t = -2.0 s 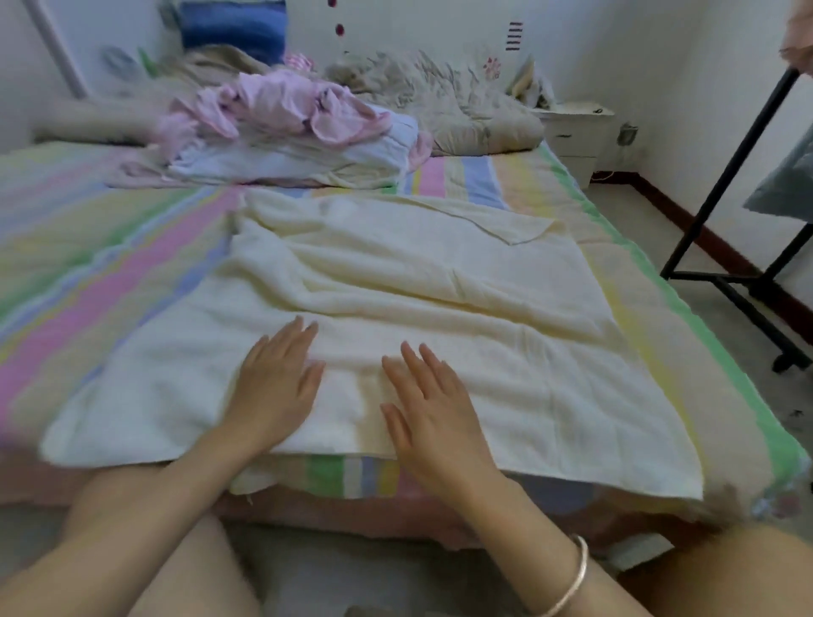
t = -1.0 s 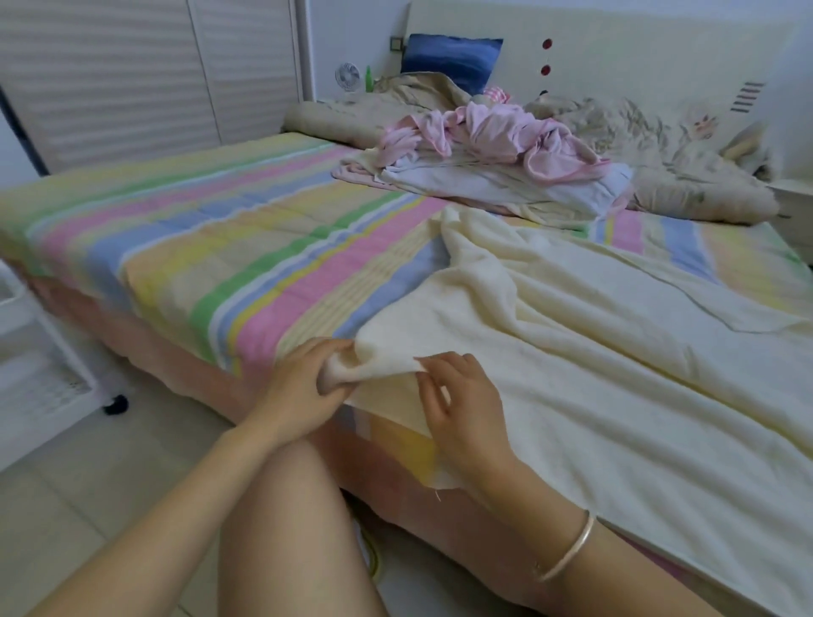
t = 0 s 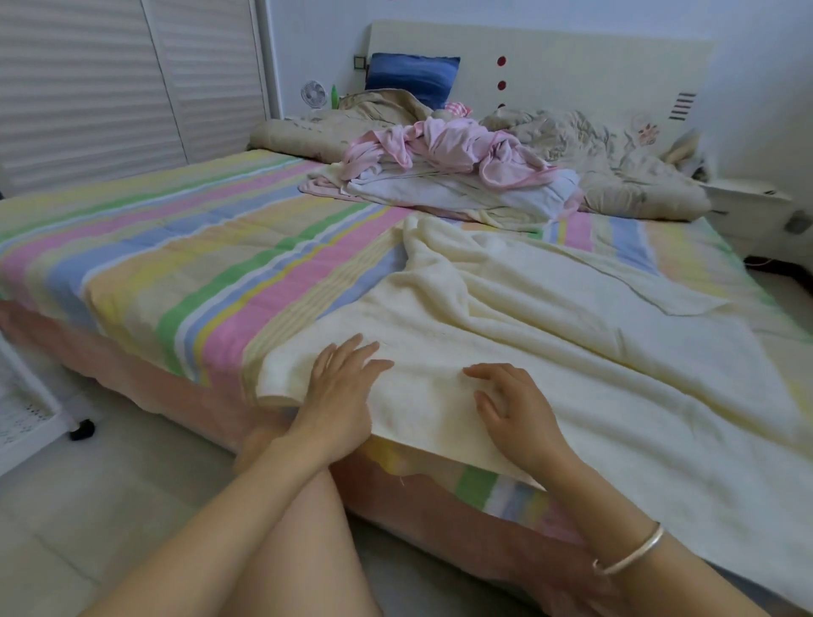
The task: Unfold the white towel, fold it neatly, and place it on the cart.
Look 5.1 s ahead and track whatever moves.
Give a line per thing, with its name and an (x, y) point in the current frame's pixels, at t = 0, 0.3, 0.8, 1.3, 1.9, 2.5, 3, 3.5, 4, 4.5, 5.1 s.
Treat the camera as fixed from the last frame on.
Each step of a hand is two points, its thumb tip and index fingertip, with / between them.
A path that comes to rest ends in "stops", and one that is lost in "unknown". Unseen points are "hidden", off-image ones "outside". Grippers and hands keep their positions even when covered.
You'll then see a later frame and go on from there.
white towel: (553, 356) (534, 355) (542, 364) (538, 330) (544, 332) (539, 329) (553, 320) (560, 309) (564, 309) (566, 303) (566, 315)
left hand: (356, 393)/(390, 346) (494, 386)/(491, 347) (558, 331)/(563, 332) (605, 304)/(614, 309) (608, 293)/(609, 287) (500, 267)/(505, 260) (573, 261)/(567, 250) (559, 264)/(559, 262) (566, 251)/(567, 253) (580, 235)/(577, 236) (576, 252)/(579, 253)
right hand: (479, 391)/(464, 368) (645, 426)/(650, 395) (806, 459)/(783, 438) (690, 327)/(672, 323) (680, 295)/(686, 284) (548, 284)/(546, 290) (717, 293)/(721, 287) (684, 280)/(692, 293) (686, 275)/(691, 286) (699, 266)/(701, 277) (690, 275)/(693, 282)

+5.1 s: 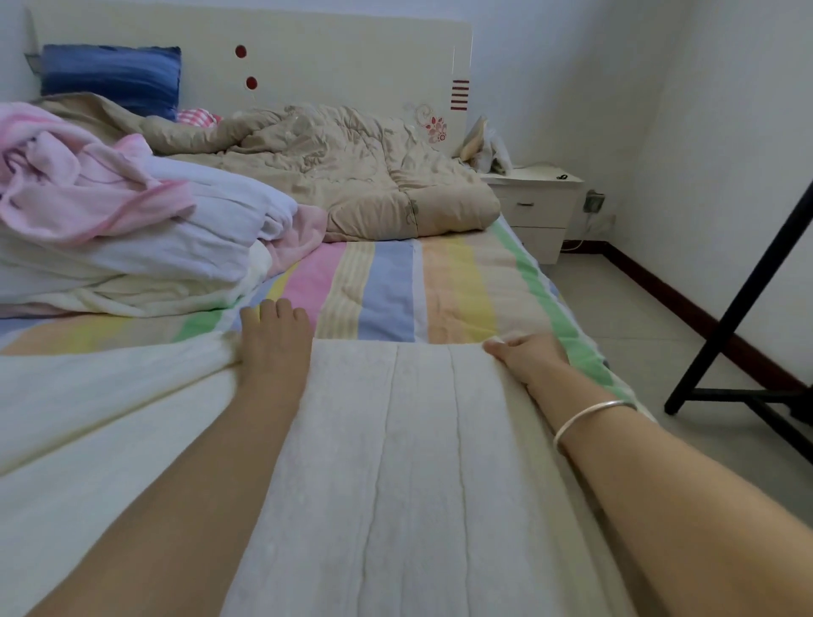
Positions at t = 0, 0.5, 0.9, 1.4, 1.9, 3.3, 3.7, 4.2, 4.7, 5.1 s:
white towel: (273, 496) outside outside outside hidden hidden hidden outside hidden outside
left hand: (284, 341)/(294, 340) (362, 534)/(369, 507) outside unknown
right hand: (484, 338)/(491, 349) (589, 453)/(589, 473) (578, 571)/outside outside outside unknown

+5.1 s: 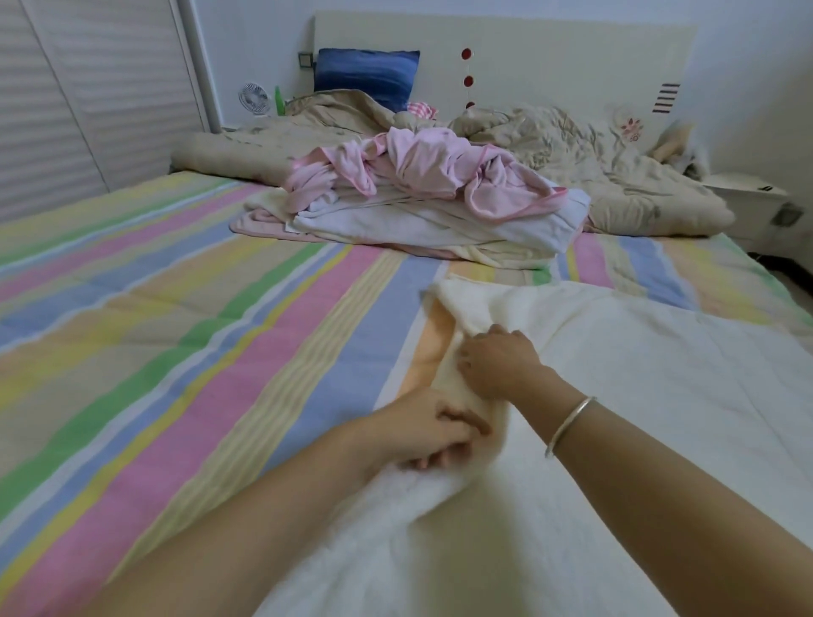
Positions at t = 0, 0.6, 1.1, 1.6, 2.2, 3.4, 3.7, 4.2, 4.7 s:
white towel: (584, 464) (597, 436) (512, 389) (495, 370) (493, 345) (487, 368) (496, 380) (523, 428) (521, 451)
left hand: (471, 428)/(489, 427) (493, 359)/(475, 359) (360, 307)/(357, 321) (391, 288)/(361, 304) (400, 267)/(398, 275) (399, 271)/(388, 287) (374, 330)/(374, 342) (350, 401)/(343, 408) (341, 383)/(348, 402)
right hand: (464, 350)/(466, 348) (531, 311)/(552, 311) (424, 248)/(427, 263) (443, 266)/(451, 262) (425, 250)/(430, 251) (405, 286)/(415, 265) (368, 344)/(384, 325) (380, 399)/(388, 368) (358, 429)/(371, 388)

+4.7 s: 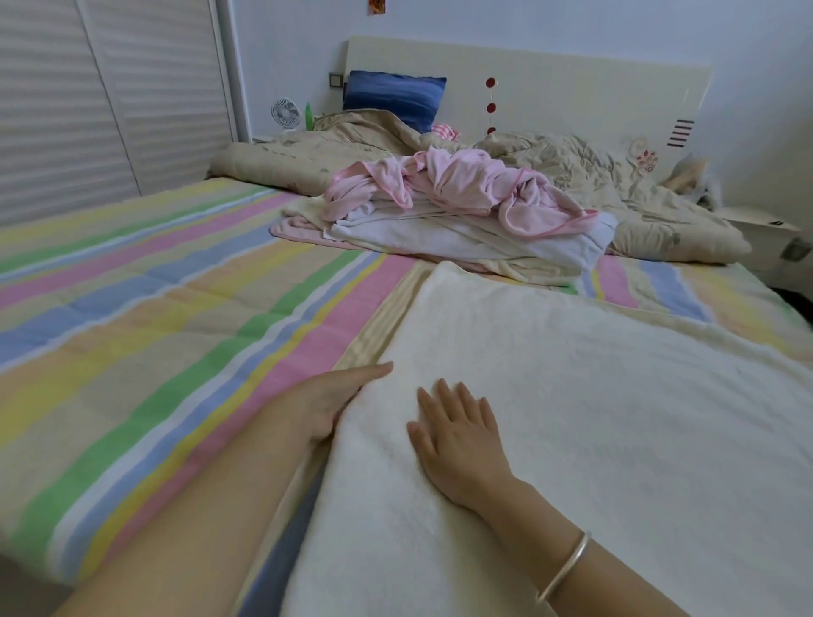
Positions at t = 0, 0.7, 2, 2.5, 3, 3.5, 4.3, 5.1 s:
white towel: (572, 445) (591, 490) (628, 556) (625, 489) (589, 408) (575, 390) (605, 443) outside
left hand: (402, 374)/(403, 394) (320, 460)/(316, 492) (243, 514)/(248, 491) (474, 461)/(460, 429) (563, 351)/(551, 323) (556, 323)/(541, 300) (459, 339)/(474, 325) (284, 561)/(347, 526)
right hand: (416, 419)/(423, 382) (293, 549)/(282, 482) (343, 609)/(328, 547) (536, 487)/(530, 443) (643, 371)/(644, 352) (693, 341)/(683, 310) (800, 482)/outside outside

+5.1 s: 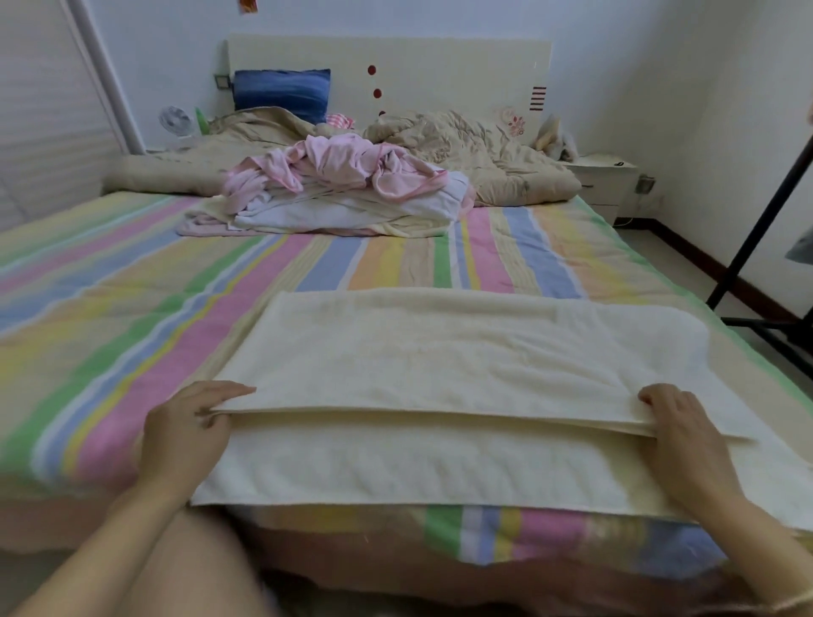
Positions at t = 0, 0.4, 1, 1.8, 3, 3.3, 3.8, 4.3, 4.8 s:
white towel: (476, 394) (483, 399) (484, 397) (486, 411) (473, 402) (477, 400) (485, 398) (463, 400) (445, 398)
left hand: (210, 420)/(247, 387) (187, 474)/(235, 438) (211, 495)/(256, 432) (248, 475)/(269, 432) (647, 416)/(635, 382) (658, 420)/(639, 383) (629, 378)/(625, 346) (582, 363)/(552, 328) (571, 358)/(584, 354)
right hand: (665, 449)/(646, 406) (703, 497)/(645, 415) (498, 459)/(458, 418) (485, 508)/(454, 459) (763, 428)/(779, 443) (780, 461)/(786, 485) (697, 384)/(697, 344) (635, 334)/(651, 323) (697, 392)/(732, 391)

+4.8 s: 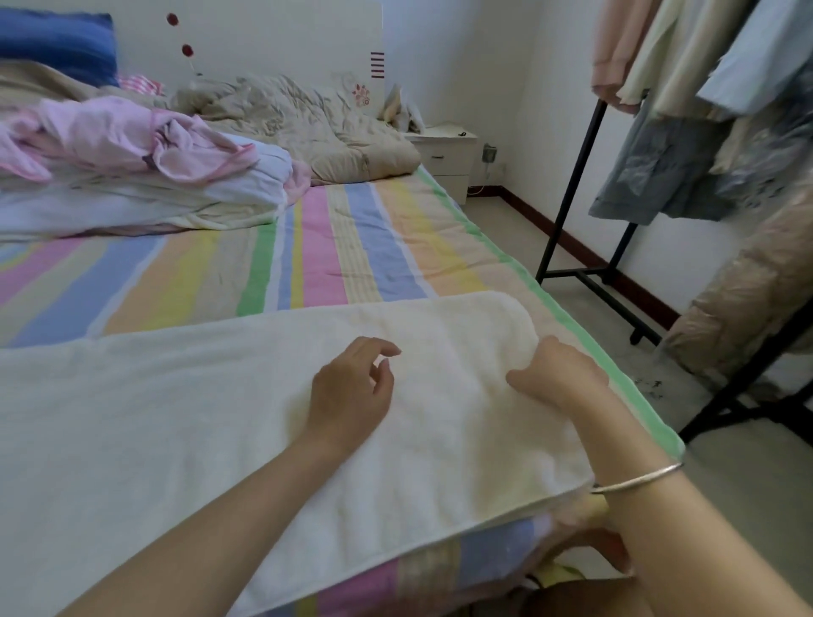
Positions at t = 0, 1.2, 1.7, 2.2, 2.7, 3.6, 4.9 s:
white towel: (248, 439) (167, 463) (138, 478) (183, 470) (179, 466) (305, 415) outside
left hand: (382, 361)/(397, 354) (266, 374)/(258, 348) (250, 478)/(214, 385) outside outside (206, 325)/(205, 298) outside
right hand: (508, 371)/(539, 362) (330, 366)/(339, 327) (257, 373)/(281, 328) (208, 345)/(241, 303) (181, 399)/(205, 360) (348, 348)/(362, 330) outside/(45, 456)

